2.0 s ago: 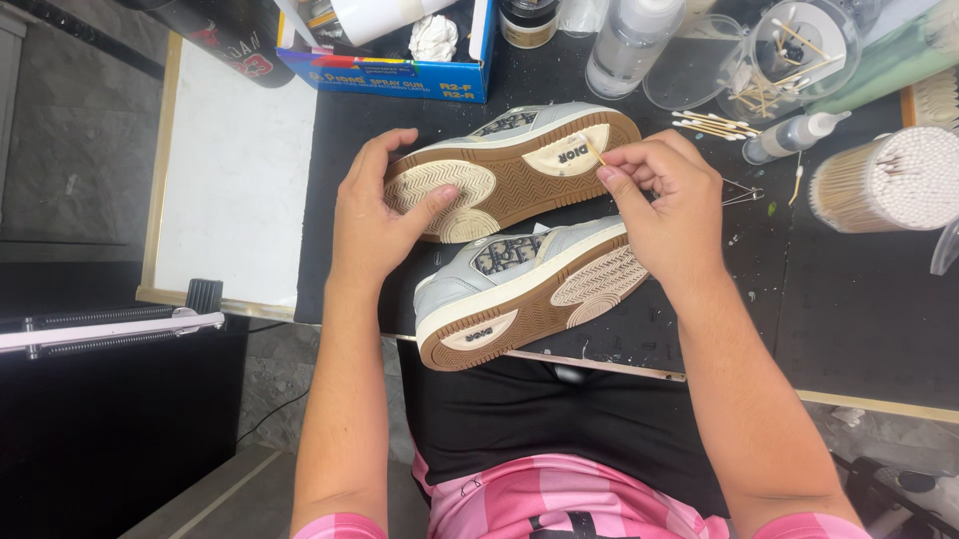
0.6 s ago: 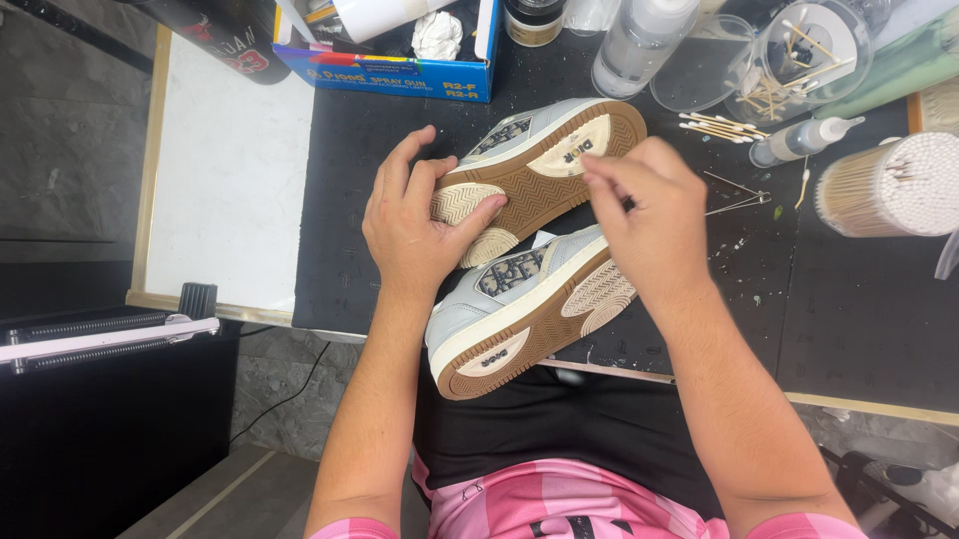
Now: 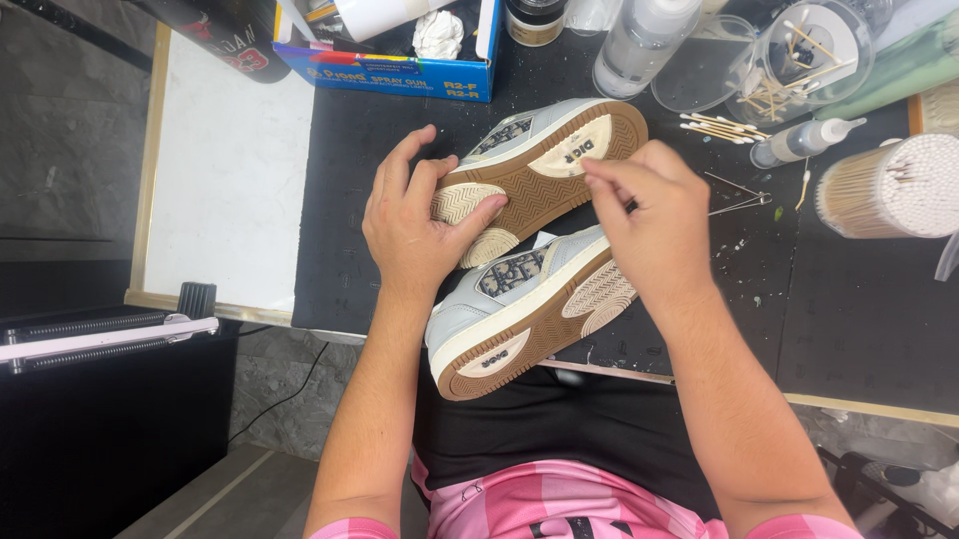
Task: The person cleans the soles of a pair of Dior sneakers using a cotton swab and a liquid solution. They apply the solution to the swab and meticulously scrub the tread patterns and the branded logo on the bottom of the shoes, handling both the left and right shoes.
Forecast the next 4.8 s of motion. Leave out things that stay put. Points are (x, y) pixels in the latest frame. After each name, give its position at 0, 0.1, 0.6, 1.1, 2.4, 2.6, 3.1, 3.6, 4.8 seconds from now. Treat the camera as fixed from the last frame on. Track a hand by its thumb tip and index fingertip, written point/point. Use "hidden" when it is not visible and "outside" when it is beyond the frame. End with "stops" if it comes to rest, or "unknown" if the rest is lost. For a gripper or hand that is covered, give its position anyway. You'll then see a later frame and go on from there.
wooden cotton swab: (583, 165) (596, 152) (598, 154) (584, 166) (557, 182) (563, 181) (558, 182) stops
right hand: (593, 180)/(588, 160) (601, 173)/(598, 154) (606, 172)/(607, 156) (596, 177)/(593, 162) (570, 194)/(566, 181) (574, 186)/(570, 173) (572, 191)/(568, 178) stops

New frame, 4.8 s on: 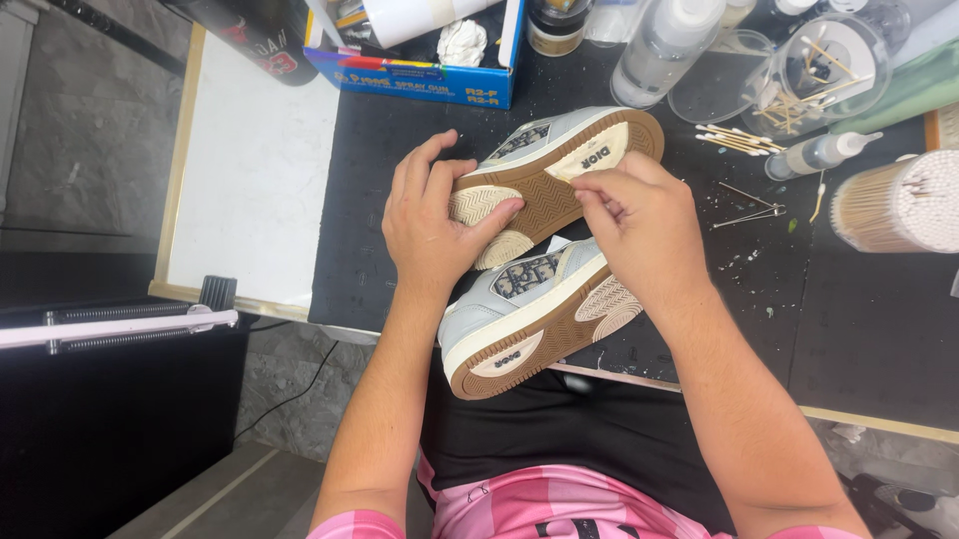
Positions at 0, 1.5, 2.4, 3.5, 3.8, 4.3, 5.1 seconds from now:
wooden cotton swab: (569, 181) (627, 145) (610, 175) (563, 179) (585, 182) (573, 181) (573, 189)
right hand: (584, 194)/(579, 180) (630, 161)/(628, 146) (636, 190)/(620, 167) (588, 198)/(570, 184) (608, 200)/(591, 183) (601, 200)/(583, 185) (584, 201)/(589, 195)

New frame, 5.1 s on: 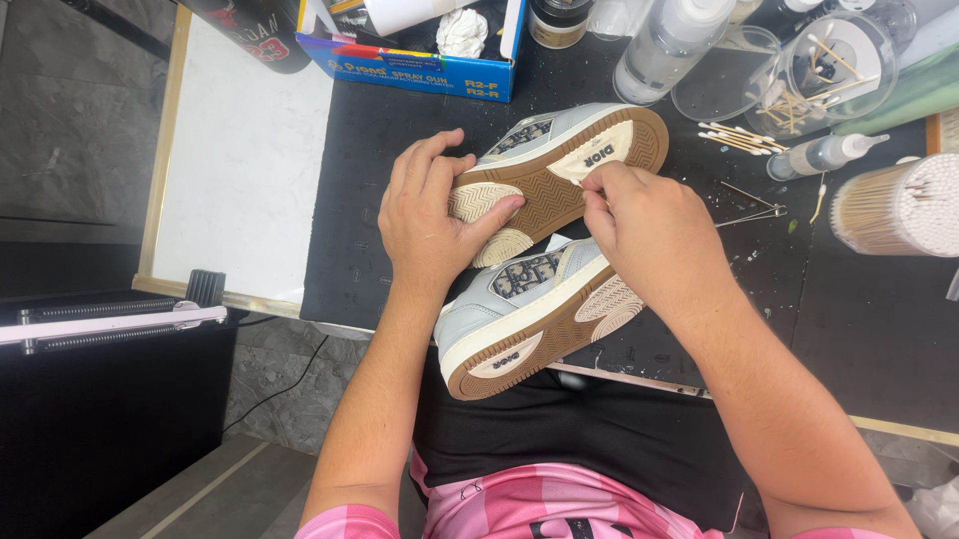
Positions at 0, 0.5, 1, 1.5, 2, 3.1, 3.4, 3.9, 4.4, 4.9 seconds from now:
grey and white Dior sneaker: (553, 171) (553, 170) (554, 170) (553, 174) (529, 186) (543, 188) (556, 200) (567, 275) (643, 280) (649, 278)
grey and white Dior sneaker with paper tag: (547, 311) (547, 311) (547, 311) (547, 311) (564, 315) (515, 313) (469, 334) (306, 285) (383, 231) (402, 242)
wooden cotton swab: (578, 186) (580, 183) (581, 180) (757, 231) hidden hidden hidden hidden hidden hidden
left hand: (523, 202)/(472, 169) (524, 203)/(472, 170) (525, 203)/(473, 168) (494, 193)/(470, 163) (529, 329)/(492, 276) (422, 306)/(404, 286) (357, 335)/(353, 335) (139, 365)/(153, 351) (325, 279)/(325, 289) (309, 289)/(310, 263)
right hand: (589, 198)/(594, 192) (573, 184)/(588, 184) (590, 173)/(601, 168) (738, 223)/(750, 229) (628, 183)/(660, 113) (642, 227)/(655, 164) (656, 211)/(682, 160) (634, 304)/(660, 235) (691, 340)/(739, 320) (707, 348)/(724, 315)

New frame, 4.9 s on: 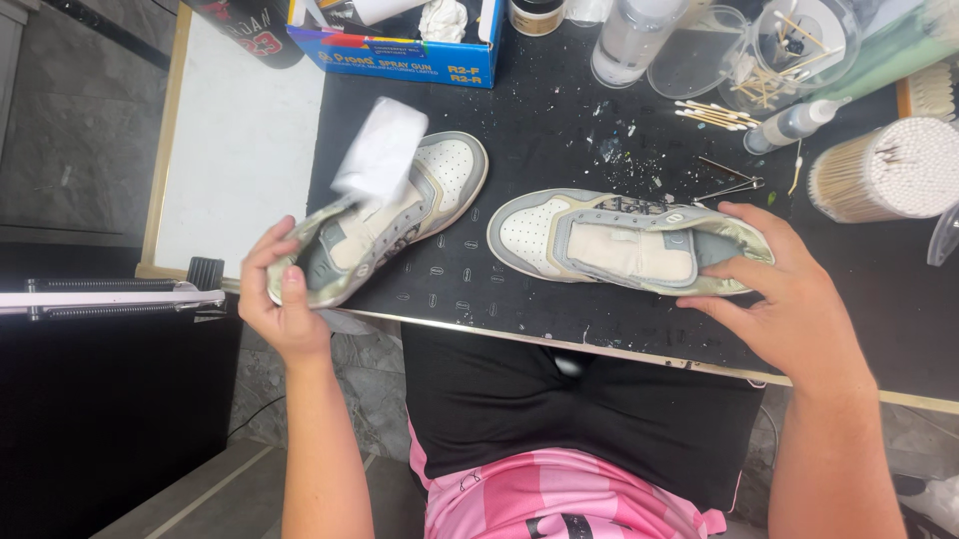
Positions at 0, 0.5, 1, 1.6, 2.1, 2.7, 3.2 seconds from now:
grey and white Dior sneaker: (626, 243) (620, 241) (660, 251) (671, 250) (672, 246) (619, 227) (596, 215)
grey and white Dior sneaker with paper tag: (384, 217) (421, 242) (409, 236) (421, 225) (420, 225) (376, 218) (409, 206)
left hand: (292, 259)/(295, 238) (388, 316)/(363, 275) (340, 193)/(375, 178) (354, 184)/(343, 176) (454, 216)/(380, 185) (369, 191)/(344, 178) (400, 198)/(387, 170)
right hand: (685, 304)/(699, 270) (653, 297)/(692, 256) (745, 287)/(729, 273) (778, 275)/(772, 250) (686, 269)/(738, 256) (664, 185)/(698, 178) (630, 186)/(641, 154)

